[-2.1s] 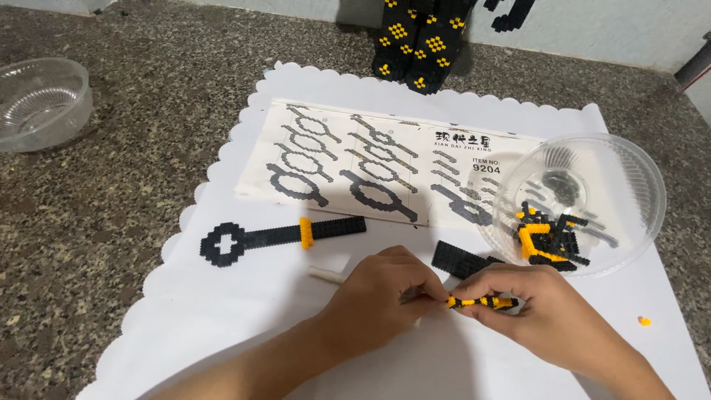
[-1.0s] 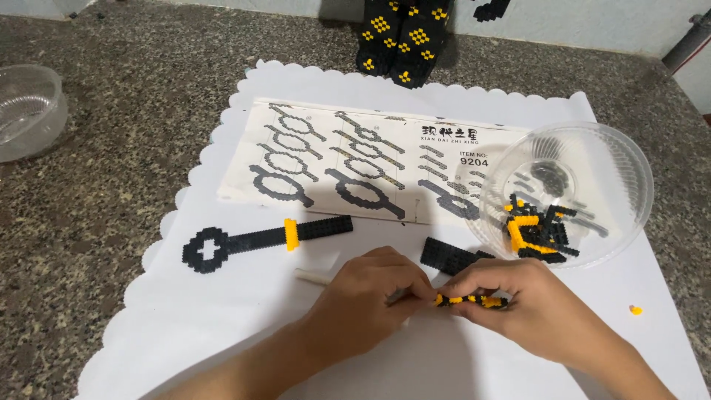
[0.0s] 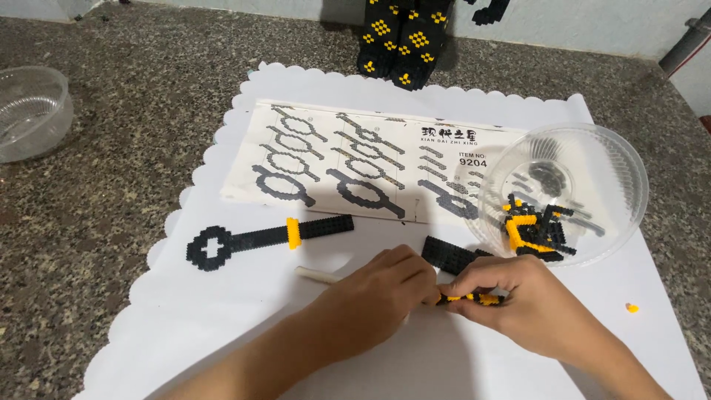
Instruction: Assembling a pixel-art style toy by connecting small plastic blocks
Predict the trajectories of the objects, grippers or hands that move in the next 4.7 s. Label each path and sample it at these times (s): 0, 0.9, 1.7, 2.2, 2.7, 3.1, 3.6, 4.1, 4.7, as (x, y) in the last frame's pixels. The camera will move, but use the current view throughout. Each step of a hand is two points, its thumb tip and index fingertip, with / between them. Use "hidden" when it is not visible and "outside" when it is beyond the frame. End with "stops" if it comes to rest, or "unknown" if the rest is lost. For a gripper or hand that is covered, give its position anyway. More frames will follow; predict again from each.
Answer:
left hand: (402, 290)/(427, 300) (422, 295)/(428, 304) (420, 286)/(420, 286) (424, 289)/(423, 284) (425, 281)/(428, 284) (427, 289)/(426, 298) (420, 298)/(419, 301) stops
right hand: (449, 304)/(441, 306) (446, 307)/(439, 302) (451, 292)/(430, 280) (449, 294)/(430, 282) (449, 296)/(430, 283) (446, 302)/(434, 294) (446, 308)/(444, 314) stops

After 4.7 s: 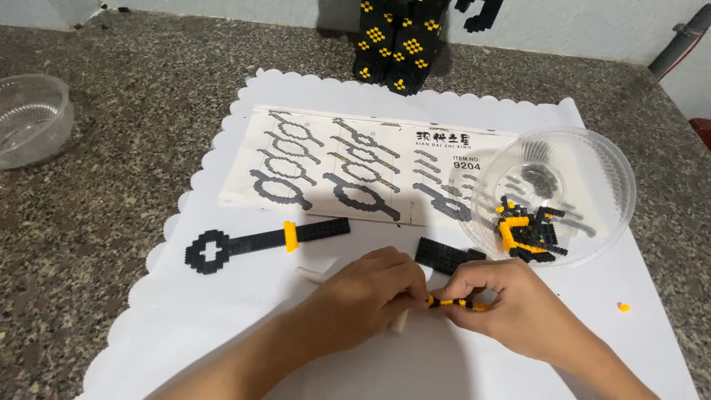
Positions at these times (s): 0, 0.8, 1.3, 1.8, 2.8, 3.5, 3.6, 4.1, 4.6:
left hand: (413, 300)/(415, 300) (401, 293)/(416, 302) (410, 297)/(414, 300) (418, 303)/(416, 305) (399, 300)/(414, 309) (410, 302)/(411, 310) (410, 304)/(417, 301) (411, 301)/(425, 290) (415, 279)/(425, 277)
right hand: (440, 307)/(439, 312) (443, 310)/(435, 315) (443, 310)/(442, 317) (436, 311)/(438, 316) (437, 311)/(435, 314) (435, 310)/(436, 311) (432, 311)/(439, 315) (432, 312)/(436, 308) (440, 296)/(438, 286)

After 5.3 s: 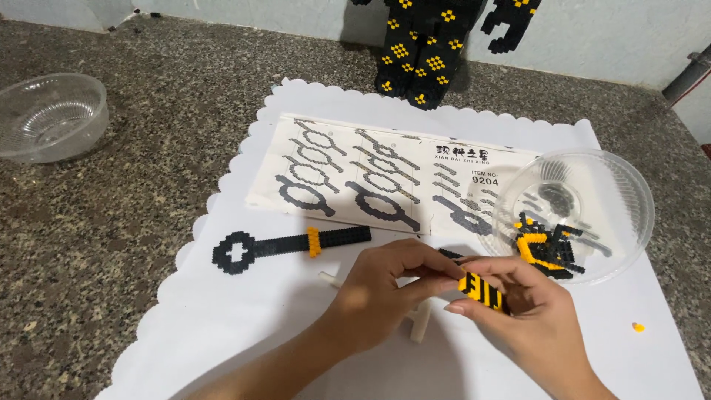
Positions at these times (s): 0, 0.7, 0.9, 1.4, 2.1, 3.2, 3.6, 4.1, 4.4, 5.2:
black and yellow lettered block strip: (483, 292) (475, 300) (474, 299) (474, 300) (469, 299) (472, 298) (476, 311) (459, 310) (470, 302) (470, 301)
left hand: (453, 283)/(460, 275) (446, 277)/(460, 268) (448, 278)/(458, 270) (447, 280)/(455, 271) (445, 282)/(450, 271) (453, 287)/(460, 275) (450, 287)/(455, 285) (443, 282)/(446, 277) (441, 290)/(444, 287) (438, 292)/(437, 289)
right hand: (455, 308)/(466, 268) (470, 305)/(458, 265) (468, 306)/(457, 265) (468, 304)/(455, 268) (465, 307)/(452, 270) (460, 307)/(456, 268) (460, 305)/(454, 273) (457, 301)/(438, 286) (448, 304)/(441, 278) (446, 301)/(445, 264)

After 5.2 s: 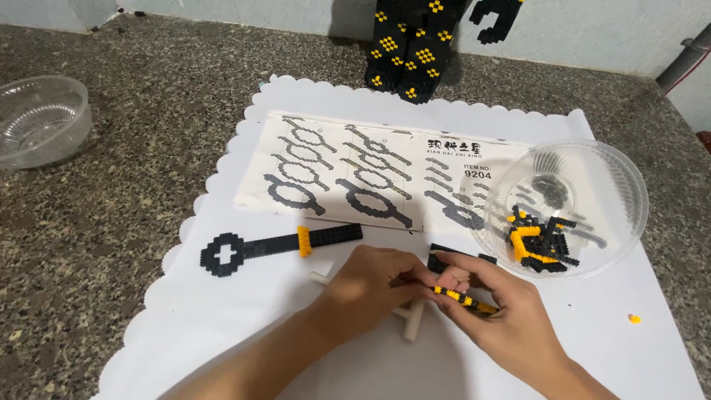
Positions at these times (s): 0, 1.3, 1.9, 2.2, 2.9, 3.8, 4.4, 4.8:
small white plastic hammer: (405, 314) (405, 314) (405, 314) (405, 314) (405, 314) (411, 262) stops
left hand: (430, 290)/(429, 287) (420, 294)/(434, 291) (413, 293)/(421, 287) (412, 292)/(422, 288) (406, 315)/(406, 285) (433, 278)/(436, 261) (438, 274)/(431, 277) (436, 278)/(433, 278)
right hand: (438, 299)/(437, 261) (433, 297)/(438, 253) (432, 296)/(436, 255) (435, 296)/(437, 253) (431, 291)/(435, 245) stops

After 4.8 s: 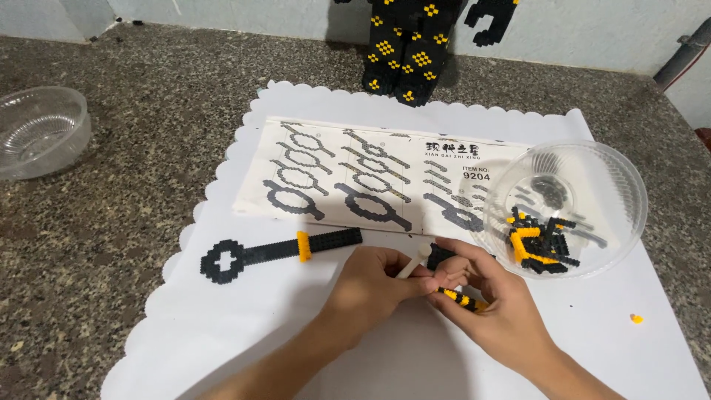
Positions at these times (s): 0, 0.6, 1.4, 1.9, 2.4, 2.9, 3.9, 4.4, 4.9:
small white plastic hammer: (409, 268) (416, 261) (412, 259) (407, 266) (406, 266) (405, 266) (414, 267) (421, 260) (437, 271)
left hand: (435, 281)/(432, 281) (429, 266)/(420, 273) (424, 270)/(420, 266) (432, 281)/(431, 282) (428, 279)/(429, 282) (426, 278)/(423, 286) (426, 280)/(427, 291) (417, 259)/(378, 280) (433, 273)/(425, 288)

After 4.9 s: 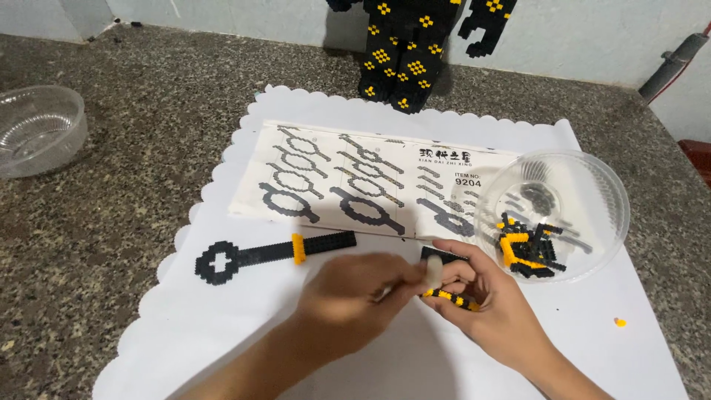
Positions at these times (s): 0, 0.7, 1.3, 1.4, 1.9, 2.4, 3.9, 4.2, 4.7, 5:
small white plastic hammer: (429, 273) (420, 270) (420, 280) (422, 277) (416, 278) hidden (331, 270) stops
small black brick: hidden hidden hidden hidden hidden hidden hidden hidden (533, 299) (444, 284)
left hand: (425, 275)/(417, 291) (422, 279)/(406, 286) (412, 296)/(411, 299) (410, 292)/(413, 287) (407, 290)/(403, 294) (402, 286)/(416, 273) (419, 301)/(431, 306) (414, 304)/(430, 297) (411, 311)/(444, 296) (398, 309)/(436, 296)
right hand: (427, 300)/(430, 248) (429, 302)/(431, 246) (429, 303)/(434, 245) (428, 301)/(434, 244) (434, 306)/(430, 246) (441, 305)/(430, 251) (532, 228)/(526, 207) (527, 238)/(514, 213) (531, 228)/(539, 197) (458, 292)/(459, 254)

